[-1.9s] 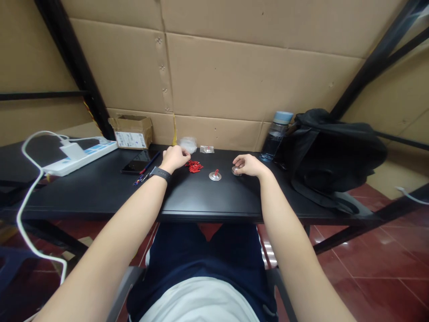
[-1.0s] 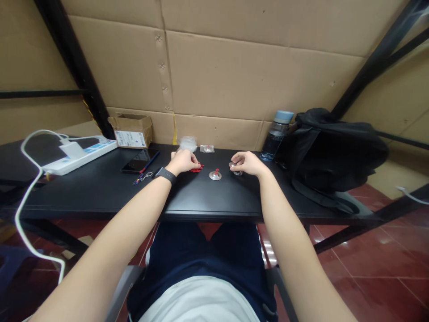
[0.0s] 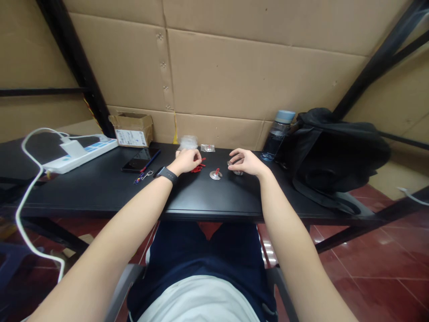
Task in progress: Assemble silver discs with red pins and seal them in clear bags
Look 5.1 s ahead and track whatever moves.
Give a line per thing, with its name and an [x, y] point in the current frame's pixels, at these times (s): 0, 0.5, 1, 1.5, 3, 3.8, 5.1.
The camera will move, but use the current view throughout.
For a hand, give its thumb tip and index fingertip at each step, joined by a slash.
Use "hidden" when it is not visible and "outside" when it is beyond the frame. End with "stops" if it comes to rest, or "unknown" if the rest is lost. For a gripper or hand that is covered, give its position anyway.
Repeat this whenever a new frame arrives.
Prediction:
silver disc with red pin: [216, 174] [216, 174] [216, 174] [216, 174] [216, 174] [216, 174] [216, 166]
silver disc: [231, 163] [229, 156] [219, 156] [215, 154] [217, 155] [216, 162] [209, 157]
red pin: [203, 160] [211, 160] [214, 160] [214, 156] [217, 157] [216, 164] hidden
left hand: [200, 161]/[199, 162] [210, 163]/[209, 160] [213, 158]/[213, 158] [213, 156]/[214, 155] [215, 156]/[216, 156] [215, 163]/[214, 163] [207, 155]/[207, 156]
right hand: [229, 169]/[230, 158] [226, 163]/[229, 153] [217, 163]/[221, 147] [215, 162]/[221, 147] [218, 158]/[221, 152] [219, 163]/[219, 156] [219, 165]/[216, 161]

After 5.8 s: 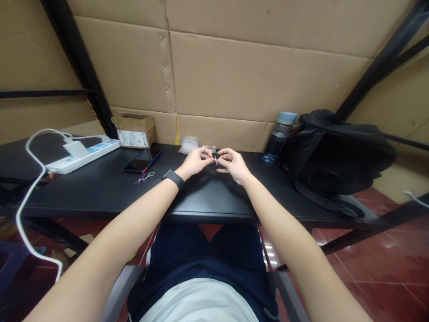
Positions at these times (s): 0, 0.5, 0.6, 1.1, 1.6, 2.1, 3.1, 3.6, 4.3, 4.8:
silver disc with red pin: [217, 159] [211, 181] [211, 181] [214, 181] [210, 179] [212, 181] [215, 153] [215, 153] [225, 154] [224, 155]
silver disc: [214, 158] [205, 184] [205, 184] [207, 186] [203, 166] [203, 164] [212, 153] [212, 154] [223, 154] [223, 155]
left hand: [215, 160]/[211, 158] [214, 163]/[212, 160] [211, 162]/[211, 161] [209, 191]/[214, 184] [203, 165]/[203, 165] [201, 162]/[201, 161] [213, 155]/[209, 154] [214, 158]/[211, 157] [179, 150]/[180, 147] [184, 158]/[187, 157]
right hand: [218, 160]/[219, 155] [214, 165]/[213, 162] [216, 165]/[214, 162] [221, 185]/[212, 176] [211, 187]/[209, 174] [217, 187]/[200, 177] [218, 155]/[227, 153] [214, 162]/[217, 151] [223, 160]/[221, 149] [223, 160]/[221, 149]

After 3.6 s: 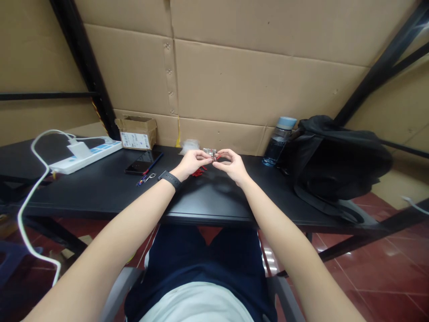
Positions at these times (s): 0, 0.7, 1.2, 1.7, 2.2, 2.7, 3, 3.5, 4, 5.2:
silver disc with red pin: [216, 157] [225, 158] [225, 158] [225, 159] [225, 159] [225, 159] [228, 156] [239, 152] [233, 163] [226, 174]
silver disc: [213, 157] [224, 158] [224, 158] [224, 159] [224, 159] [224, 159] [227, 156] [238, 151] [231, 163] [225, 174]
small clear plastic bag: hidden hidden hidden hidden hidden [184, 143] [202, 139] [223, 174] [220, 171] [217, 171]
left hand: [215, 161]/[211, 160] [181, 152]/[181, 149] [185, 160]/[188, 159] [187, 162]/[188, 158] [192, 160]/[191, 156] [186, 151]/[186, 139] [198, 150]/[206, 140] [216, 183]/[219, 183] [222, 188]/[226, 181] [217, 185]/[226, 184]
right hand: [214, 164]/[218, 154] [223, 163]/[221, 152] [224, 163]/[222, 152] [224, 164]/[222, 153] [224, 164]/[221, 153] [224, 164]/[222, 153] [227, 161]/[226, 150] [236, 156]/[235, 145] [232, 169]/[227, 155] [230, 180]/[226, 173]

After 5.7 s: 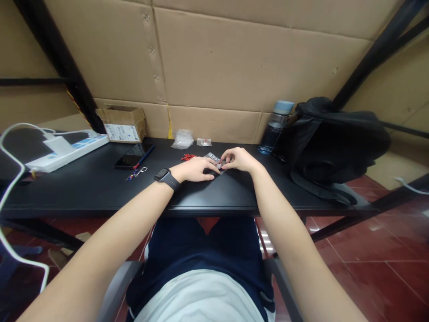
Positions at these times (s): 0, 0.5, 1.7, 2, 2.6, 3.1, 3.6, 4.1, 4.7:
silver disc with red pin: [220, 165] [215, 163] [213, 162] [214, 162] [212, 158] [211, 159] [211, 162] [210, 162] [210, 158]
silver disc: [219, 165] [214, 163] [213, 162] [214, 162] [211, 158] [210, 159] [210, 162] [209, 162] [210, 158]
left hand: [213, 178]/[221, 175] [210, 178]/[219, 174] [208, 163]/[209, 160] [208, 161]/[207, 162] [205, 159]/[201, 163] [203, 159]/[200, 157] [206, 160]/[207, 161] [208, 166]/[206, 164] [205, 159]/[203, 160]
right hand: [222, 169]/[222, 162] [216, 166]/[216, 152] [221, 165]/[221, 160] [220, 167]/[220, 161] [219, 159]/[220, 162] [218, 161]/[220, 157] [217, 163]/[213, 161] [214, 166]/[214, 163] [215, 158]/[218, 158]

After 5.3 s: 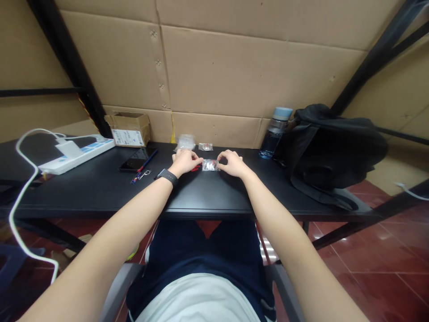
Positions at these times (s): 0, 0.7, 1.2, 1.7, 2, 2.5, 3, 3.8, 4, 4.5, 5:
silver disc with red pin: [210, 165] [218, 151] [219, 148] [219, 148] [219, 148] [219, 148] [219, 148] hidden hidden hidden hidden
silver disc: [209, 165] [218, 151] [219, 148] [219, 148] [219, 148] [219, 148] [219, 148] hidden hidden hidden hidden
small clear plastic bag: [210, 165] [218, 151] [219, 148] [219, 148] [219, 148] [219, 148] [219, 148] hidden hidden hidden hidden
silver disc: hidden hidden [236, 167] [235, 166] [233, 164] [230, 162] [229, 161] [218, 153] [216, 151] [212, 154] [212, 155]
red pin: hidden hidden hidden hidden hidden hidden [197, 153] [207, 157] [206, 155] stops
left hand: [203, 159]/[198, 163] [190, 153]/[189, 156] [201, 166]/[202, 161] [192, 159]/[193, 159] [193, 160]/[198, 161] [193, 163]/[192, 164] [194, 152]/[195, 154] [207, 159]/[205, 156] [205, 157]/[206, 155] [209, 155]/[209, 155] [210, 154]/[209, 154]
right hand: [217, 165]/[217, 163] [223, 156]/[219, 156] [229, 162]/[226, 156] [237, 173]/[231, 162] [235, 170]/[231, 160] [232, 168]/[229, 160] [231, 168]/[228, 160] [217, 158]/[219, 152] [215, 157]/[217, 149] [213, 163]/[213, 149] [214, 163]/[213, 147]

